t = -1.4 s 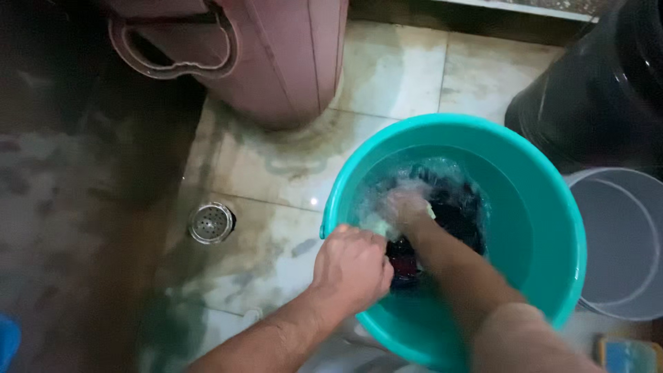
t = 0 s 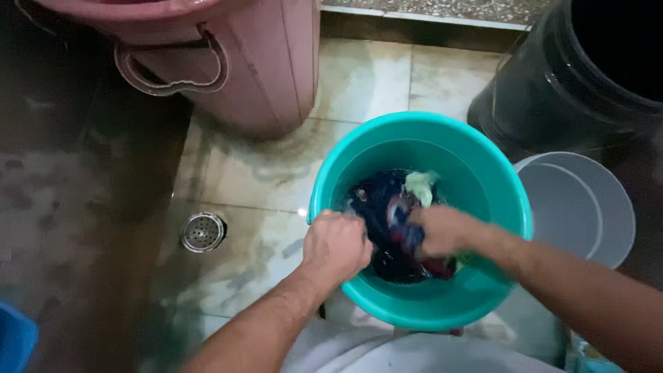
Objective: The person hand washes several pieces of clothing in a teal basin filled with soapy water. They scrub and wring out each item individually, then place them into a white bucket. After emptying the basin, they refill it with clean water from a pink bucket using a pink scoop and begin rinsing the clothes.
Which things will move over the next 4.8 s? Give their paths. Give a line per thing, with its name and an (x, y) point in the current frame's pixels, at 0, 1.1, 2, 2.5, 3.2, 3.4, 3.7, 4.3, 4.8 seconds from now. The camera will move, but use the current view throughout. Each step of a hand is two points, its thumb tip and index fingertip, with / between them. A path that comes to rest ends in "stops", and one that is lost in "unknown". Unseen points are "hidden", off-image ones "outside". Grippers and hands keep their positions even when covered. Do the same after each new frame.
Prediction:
bunch of wet dark, red and pale green clothes: (402, 226) (398, 222) (402, 230) (415, 217) (397, 219) (397, 216) (415, 224) (403, 223) (405, 217)
right hand: (419, 256)/(411, 230) (394, 259)/(403, 216) (391, 254)/(393, 217) (360, 219)/(360, 207) (397, 247)/(381, 221) (378, 253)/(359, 233) (357, 216)/(363, 212) (397, 266)/(382, 244) (354, 194)/(370, 196)

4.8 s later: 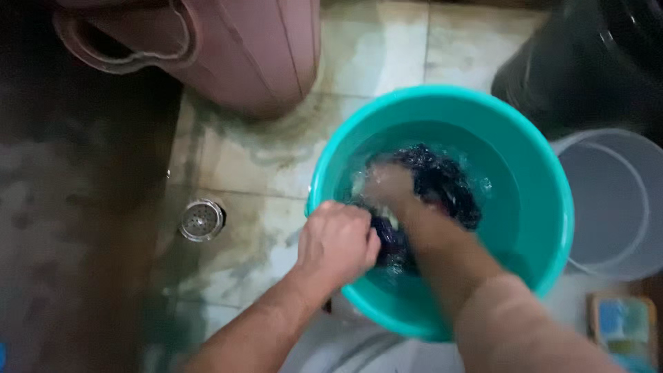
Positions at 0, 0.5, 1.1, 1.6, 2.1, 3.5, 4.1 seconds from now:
right hand: (361, 182)/(378, 184) (427, 281)/(389, 220) (381, 202)/(394, 180) (402, 228)/(394, 174) (389, 189)/(397, 176) (440, 280)/(411, 227) (377, 212)/(377, 184)

